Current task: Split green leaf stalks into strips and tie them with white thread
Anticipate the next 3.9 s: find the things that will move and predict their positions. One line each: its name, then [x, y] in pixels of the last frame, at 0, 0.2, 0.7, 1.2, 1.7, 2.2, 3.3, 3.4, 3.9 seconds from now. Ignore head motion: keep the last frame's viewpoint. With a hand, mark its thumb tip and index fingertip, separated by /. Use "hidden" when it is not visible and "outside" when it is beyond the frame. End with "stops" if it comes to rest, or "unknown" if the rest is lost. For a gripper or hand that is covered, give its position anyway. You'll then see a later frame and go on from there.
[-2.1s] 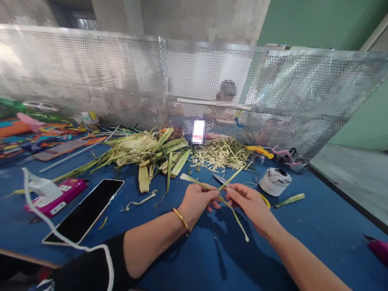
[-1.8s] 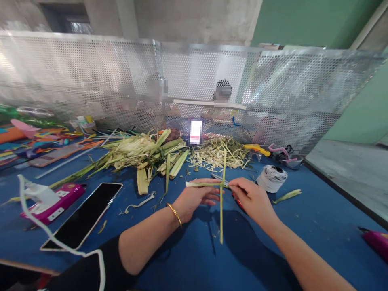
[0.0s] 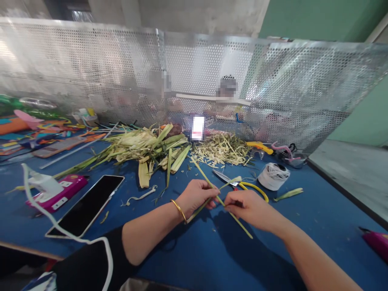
crossed, knotted green leaf strips: [216, 196] [218, 199] [217, 198] [212, 194] [214, 192] [211, 188] [213, 187] [218, 188] [219, 189]
left hand: [224, 191]/[220, 194] [228, 194]/[224, 205] [222, 193]/[223, 206] [218, 186]/[219, 196] [217, 197]/[220, 194] [224, 192]/[221, 192] [222, 190]/[219, 190] [224, 193]/[223, 195] [226, 194]/[222, 199]
right hand: [227, 206]/[230, 213] [230, 188]/[229, 192] [225, 194]/[225, 200] [217, 200]/[218, 208] [219, 196]/[218, 202] [209, 210]/[203, 210] [224, 192]/[220, 195] [226, 188]/[223, 191] [227, 185]/[229, 189]

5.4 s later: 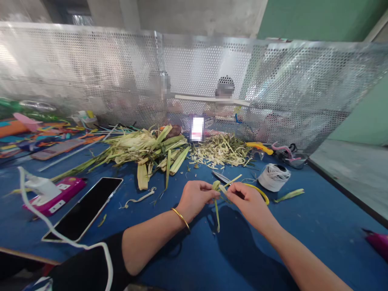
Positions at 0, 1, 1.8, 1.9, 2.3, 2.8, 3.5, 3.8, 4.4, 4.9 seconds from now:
crossed, knotted green leaf strips: [218, 188] [225, 207] [223, 199] [224, 204] [231, 216] [229, 215] [216, 193] [216, 191] [211, 194] [211, 189]
left hand: [220, 194]/[218, 195] [222, 211]/[225, 217] [222, 208]/[225, 213] [221, 210]/[224, 216] [230, 223]/[232, 227] [237, 220]/[229, 227] [221, 198]/[218, 203] [226, 195]/[219, 199] [221, 188]/[218, 194] [214, 176]/[215, 188]
right hand: [226, 191]/[231, 200] [223, 199]/[227, 203] [228, 191]/[227, 195] [225, 192]/[230, 206] [229, 185]/[234, 194] [228, 182]/[229, 190] [214, 206]/[212, 207] [214, 208]/[209, 207] [212, 220]/[207, 220] [216, 198]/[221, 192]

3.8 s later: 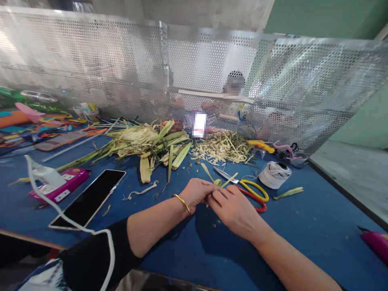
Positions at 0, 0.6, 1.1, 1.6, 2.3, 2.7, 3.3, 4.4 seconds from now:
crossed, knotted green leaf strips: [217, 185] [213, 188] [213, 183] [215, 186] [220, 198] [221, 203] [225, 208] [219, 196]
left hand: [227, 189]/[220, 193] [223, 183]/[220, 188] [216, 171]/[217, 182] [221, 182]/[218, 182] [227, 197]/[223, 199] [234, 210]/[228, 210] [238, 210]/[232, 215] [229, 192]/[226, 199]
right hand: [215, 202]/[210, 200] [213, 213]/[208, 212] [218, 192]/[222, 186] [224, 187]/[227, 200] [228, 181]/[237, 197] [218, 189]/[218, 193] [225, 183]/[228, 187] [236, 180]/[234, 186]

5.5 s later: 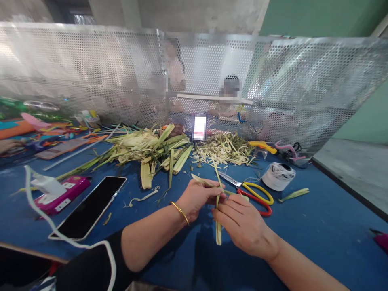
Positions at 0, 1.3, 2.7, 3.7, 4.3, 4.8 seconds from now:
crossed, knotted green leaf strips: [219, 192] [228, 201] [232, 205] [224, 190] [219, 186] [217, 189]
left hand: [230, 190]/[224, 189] [235, 202]/[230, 205] [235, 206]/[233, 217] [231, 187]/[232, 190] [226, 180]/[226, 185] [229, 187]/[224, 190]
right hand: [221, 217]/[211, 215] [234, 182]/[232, 188] [232, 183]/[232, 189] [227, 201]/[217, 195] [221, 207]/[215, 209] [225, 192]/[227, 202]

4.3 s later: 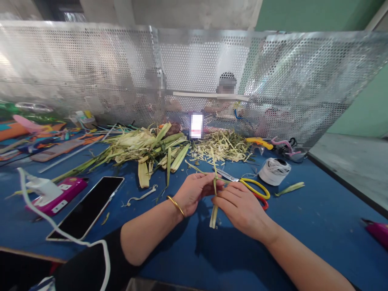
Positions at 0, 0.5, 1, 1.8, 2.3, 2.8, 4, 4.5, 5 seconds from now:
crossed, knotted green leaf strips: [215, 183] [214, 185] [215, 179] [222, 176] [216, 182] [222, 193] [216, 193] [217, 187] [217, 186]
left hand: [222, 176]/[223, 181] [225, 183]/[221, 186] [222, 180]/[222, 179] [216, 177]/[221, 175] [220, 180]/[220, 181] [228, 189]/[226, 193] [221, 186]/[220, 194] [219, 185]/[221, 190] [225, 190]/[222, 193]
right hand: [218, 202]/[212, 205] [222, 188]/[224, 198] [232, 181]/[230, 177] [230, 185]/[230, 189] [225, 192]/[226, 198] [226, 181]/[228, 188] [225, 193]/[222, 197] [222, 192]/[221, 198] [210, 205]/[203, 205]

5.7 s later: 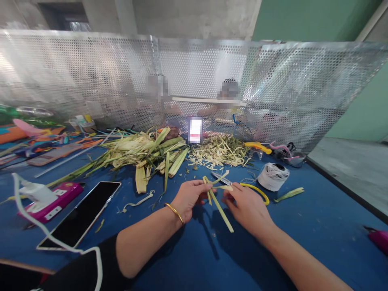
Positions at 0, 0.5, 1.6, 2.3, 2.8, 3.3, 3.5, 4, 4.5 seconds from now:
crossed, knotted green leaf strips: [210, 188] [214, 192] [217, 193] [220, 195] [222, 203] [228, 212] [228, 209] [223, 205] [219, 200]
left hand: [216, 186]/[213, 188] [221, 193]/[221, 195] [221, 194]/[222, 194] [220, 199]/[221, 198] [220, 207]/[225, 211] [231, 223]/[229, 228] [235, 217]/[230, 225] [230, 211]/[228, 218] [227, 204]/[224, 212]
right hand: [223, 195]/[225, 201] [225, 195]/[219, 199] [227, 188]/[225, 190] [226, 197]/[230, 202] [219, 194]/[222, 201] [226, 184]/[232, 197] [224, 185]/[229, 196] [226, 187]/[226, 190] [228, 192]/[223, 198]

